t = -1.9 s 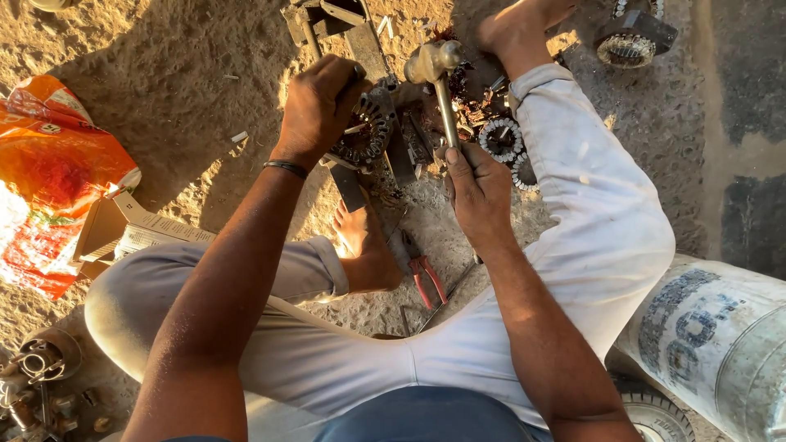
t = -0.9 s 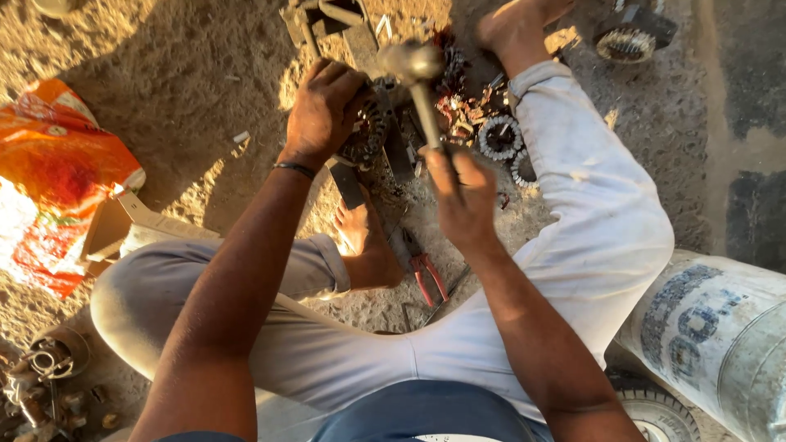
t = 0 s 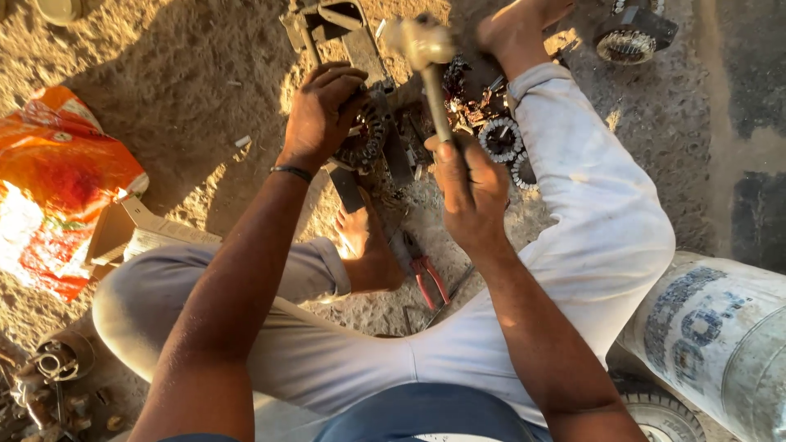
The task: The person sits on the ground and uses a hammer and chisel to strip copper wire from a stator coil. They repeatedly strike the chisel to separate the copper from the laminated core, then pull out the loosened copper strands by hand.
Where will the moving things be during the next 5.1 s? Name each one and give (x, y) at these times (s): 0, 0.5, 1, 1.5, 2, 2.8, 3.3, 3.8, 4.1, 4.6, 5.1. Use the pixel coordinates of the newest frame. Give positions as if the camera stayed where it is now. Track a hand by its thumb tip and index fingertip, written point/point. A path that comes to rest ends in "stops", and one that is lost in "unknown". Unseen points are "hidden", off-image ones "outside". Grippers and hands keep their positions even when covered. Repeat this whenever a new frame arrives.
ball-peen hammer: (435, 96) (433, 84) (433, 107) (415, 122) (418, 115) (454, 118) (456, 93) (463, 68) (450, 92) (442, 90) (432, 100)
left hand: (367, 95)/(364, 86) (371, 101)/(361, 104) (361, 101)/(362, 100) (357, 98)/(347, 95) (351, 96)/(347, 89) (374, 73)/(380, 50) (377, 62)/(386, 52) (390, 68)/(387, 58) (379, 68)/(377, 49) (367, 61)/(361, 51) (368, 70)/(369, 53)
right hand: (443, 150)/(426, 156) (445, 146)/(432, 154) (441, 160)/(432, 172) (420, 162)/(411, 172) (426, 164)/(417, 178) (457, 140)/(452, 156) (459, 127)/(454, 143) (469, 112)/(448, 104) (454, 131)/(450, 148) (446, 127)/(437, 143) (436, 133)/(430, 151)

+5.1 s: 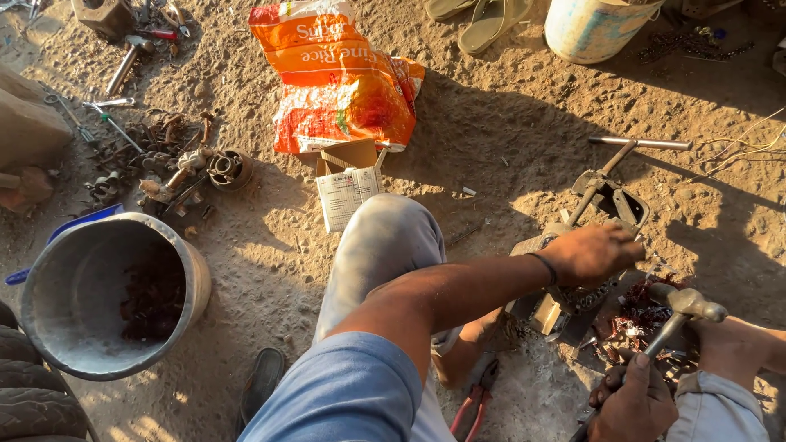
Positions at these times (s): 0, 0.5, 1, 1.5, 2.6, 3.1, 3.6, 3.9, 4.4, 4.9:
ball-peen hammer: (664, 334) (666, 332) (652, 347) (641, 350) (662, 330) (663, 331) (662, 330) (667, 331) (658, 322) (662, 328)
small steel chisel: hidden hidden hidden (616, 251) (627, 244) (624, 245) (620, 262) (628, 266) (618, 265) (630, 248)
left hand: (625, 266)/(633, 257) (618, 272)/(633, 265) (585, 266)/(607, 247) (613, 263)/(606, 255) (629, 251)/(617, 252) (624, 257)/(618, 254) (621, 267)/(612, 263) (625, 272)/(615, 267) (618, 271)/(607, 265) (628, 254)/(618, 254)
right hand: (644, 354)/(619, 356) (643, 353)/(622, 359) (619, 369)/(610, 377) (605, 369)/(592, 375) (642, 364)/(614, 359) (642, 368)/(614, 358) (640, 367)/(615, 357) (644, 367)/(618, 359) (638, 359)/(610, 354) (641, 367)/(613, 359)

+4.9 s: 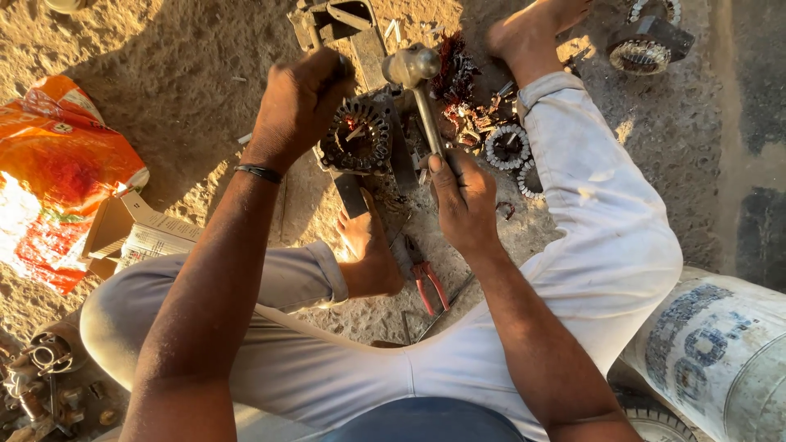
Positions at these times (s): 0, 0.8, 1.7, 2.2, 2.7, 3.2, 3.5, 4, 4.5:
ball-peen hammer: (424, 110) (411, 109) (410, 109) (396, 111) (421, 105) (425, 96) (447, 98) (449, 101) (424, 105)
small steel chisel: (343, 66) (342, 77) (342, 77) (358, 91) (354, 88) (351, 88) (344, 74) (373, 90) (375, 97)
left hand: (347, 73)/(342, 81) (350, 83)/(345, 89) (352, 87)/(346, 91) (359, 94)/(353, 98) (359, 94)/(352, 94) (356, 94)/(349, 97) (352, 70)/(351, 74) (378, 99)/(368, 99) (379, 105)/(374, 99)
right hand: (435, 162)/(423, 172) (425, 164)/(417, 168) (419, 158)/(412, 163) (417, 156)/(414, 166) (434, 155)/(417, 163) (437, 150)/(422, 158) (455, 150)/(439, 162) (453, 153)/(439, 164) (435, 160)/(424, 167)

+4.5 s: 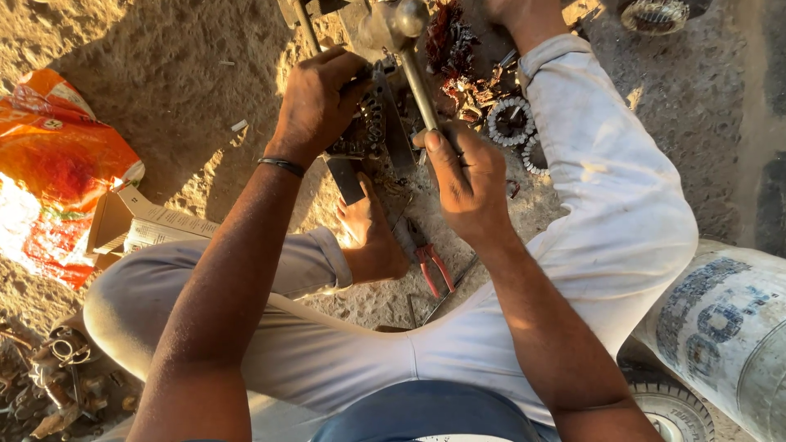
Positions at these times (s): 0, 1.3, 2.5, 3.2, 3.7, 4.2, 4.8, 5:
ball-peen hammer: (415, 79) (467, 65) (477, 69) (470, 73) (464, 68) (476, 99) (469, 116) (651, 148)
stator core with copper windings: (350, 119) (338, 103) (365, 84) (365, 88) (393, 84) (409, 67) (406, 78) (408, 77)
left hand: (369, 81)/(363, 75) (358, 135)/(349, 125) (361, 119)/(357, 100) (336, 53)/(345, 91) (396, 125)/(394, 106) (405, 56)/(392, 77) (383, 39)/(386, 57) (397, 36)/(397, 75)
right hand: (429, 139)/(419, 147) (465, 116)/(451, 129) (471, 115)/(459, 139) (461, 118)/(457, 142) (462, 117)/(450, 129) (449, 130)/(464, 153) (467, 148)/(460, 167) (557, 181)/(527, 178)

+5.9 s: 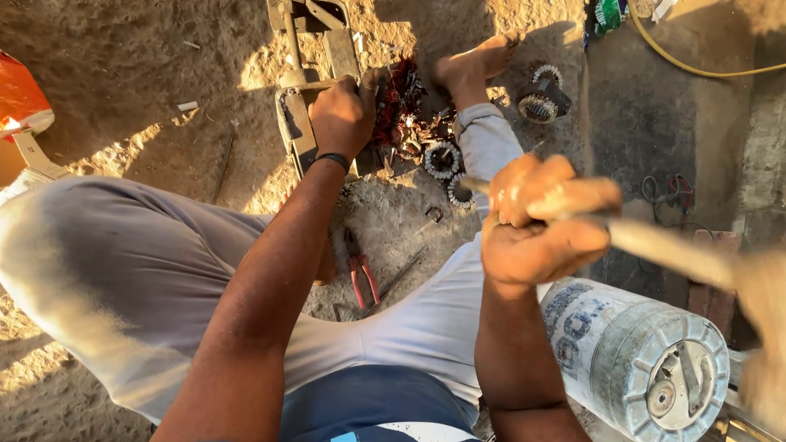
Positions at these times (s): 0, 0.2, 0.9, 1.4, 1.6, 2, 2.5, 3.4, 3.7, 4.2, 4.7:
ball-peen hammer: (657, 248) (409, 158) (409, 168) (427, 148) (408, 153) (401, 162) (414, 158) (718, 168) (450, 150) (468, 128) (736, 70)
stator core with copper windings: (379, 106) (374, 112) (380, 109) (380, 96) (367, 101) (356, 105) (369, 96) (379, 100) (389, 96) (385, 94) (373, 94)
left hand: (373, 69)/(358, 105) (378, 72)/(361, 102) (387, 82)/(369, 103) (378, 73)/(365, 91) (372, 84)/(348, 99) (336, 55)/(336, 94) (371, 80)/(369, 90) (373, 68)/(366, 99) (384, 68)/(372, 84) (378, 67)/(374, 90) (365, 58)/(356, 84)
right hand: (542, 215)/(517, 208) (423, 176)/(425, 185) (402, 181)/(403, 196) (413, 178)/(412, 196) (399, 183)/(400, 202) (393, 193)/(398, 212) (401, 189)/(403, 209) (613, 177)/(560, 162) (442, 179)/(446, 194) (443, 164)/(447, 170) (622, 118)/(598, 132)

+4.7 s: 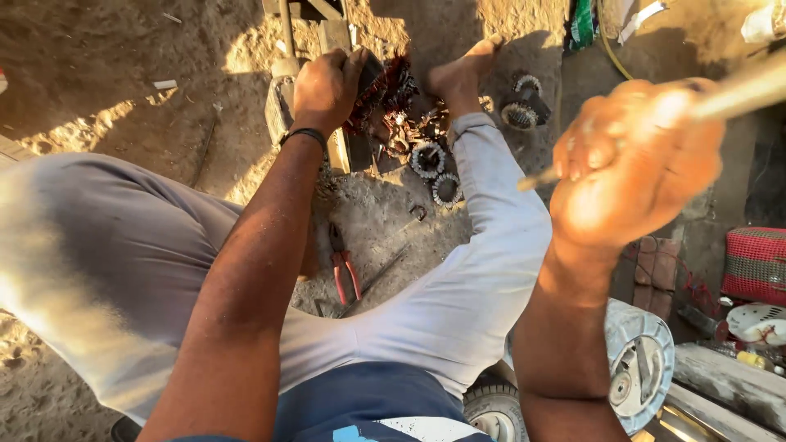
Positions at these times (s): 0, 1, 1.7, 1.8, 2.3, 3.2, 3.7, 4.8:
ball-peen hammer: (725, 101) (411, 160) (497, 142) (649, 174) (552, 139) (537, 191) (592, 203) (424, 162)
stator core with copper windings: (367, 88) (335, 98) (378, 102) (379, 102) (393, 114) (385, 119) (378, 123) (352, 109)
left hand: (363, 51)/(350, 77) (343, 57)/(330, 69) (365, 77)/(360, 88) (365, 80)/(363, 90) (387, 85)/(386, 103) (376, 88)/(374, 104) (371, 84)/(367, 97) (375, 74)/(339, 92)
right hand: (622, 134)/(597, 145) (401, 188)/(398, 208) (488, 174)/(476, 180) (545, 187)/(534, 186) (528, 188)/(512, 182) (488, 186)/(476, 177) (508, 204)/(495, 216) (404, 188)/(403, 205)

